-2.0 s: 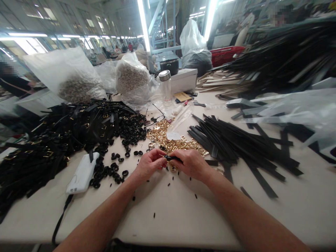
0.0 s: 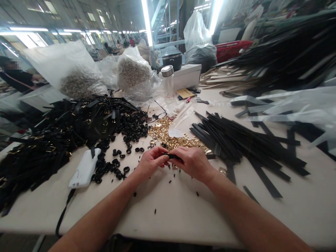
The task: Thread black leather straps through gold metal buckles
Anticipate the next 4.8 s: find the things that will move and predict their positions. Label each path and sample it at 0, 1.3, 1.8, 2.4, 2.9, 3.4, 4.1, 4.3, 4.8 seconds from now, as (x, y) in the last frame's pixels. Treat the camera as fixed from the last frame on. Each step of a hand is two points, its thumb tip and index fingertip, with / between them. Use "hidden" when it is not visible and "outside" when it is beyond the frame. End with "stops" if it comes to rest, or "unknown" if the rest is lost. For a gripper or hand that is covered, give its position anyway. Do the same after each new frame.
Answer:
left hand: (170, 156)/(168, 154) (164, 151)/(165, 150) (166, 157)/(164, 152) (168, 156)/(166, 156) (170, 158)/(171, 161) (165, 152)/(165, 155) (173, 161)/(173, 160) (171, 161)/(170, 161) (173, 165)/(173, 161)
right hand: (170, 159)/(171, 155) (172, 153)/(173, 155) (171, 154)/(172, 156) (172, 155)/(173, 157) (169, 161)/(171, 158) (171, 157)/(176, 157) (167, 164)/(163, 149) (167, 166)/(162, 150) (166, 168)/(162, 148)

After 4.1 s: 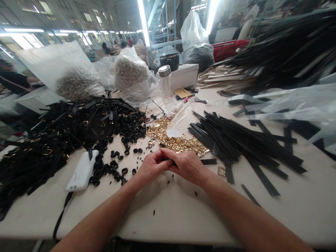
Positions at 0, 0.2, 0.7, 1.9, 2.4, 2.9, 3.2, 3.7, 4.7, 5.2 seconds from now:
black leather strap: (173, 163) (174, 164) (174, 165) (175, 159) (174, 157) (173, 157) (173, 156) (175, 157) (173, 164) (175, 163)
left hand: (171, 162)/(171, 161) (169, 162)/(168, 161) (171, 165)/(171, 161) (168, 159)/(165, 158) (167, 157)/(166, 156) (162, 152)/(161, 149) (163, 153)/(164, 154) (166, 157)/(166, 159) (168, 164)/(170, 167) (168, 164)/(169, 167)
right hand: (165, 165)/(161, 150) (165, 167)/(160, 151) (165, 169)/(160, 149) (167, 162)/(167, 155) (168, 158)/(172, 159) (168, 158)/(173, 160) (169, 157)/(173, 159) (169, 159)/(169, 157) (170, 166)/(173, 164) (169, 165)/(174, 164)

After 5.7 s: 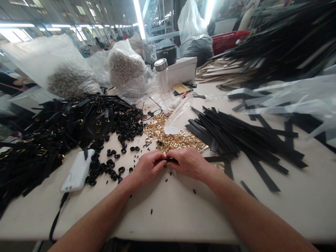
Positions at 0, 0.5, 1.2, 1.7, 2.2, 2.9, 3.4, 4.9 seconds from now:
right hand: (167, 162)/(172, 161) (167, 162)/(172, 161) (167, 162)/(172, 160) (166, 162)/(171, 160) (167, 162)/(171, 160) (167, 162)/(171, 161) (167, 162)/(172, 161) (166, 159)/(166, 156)

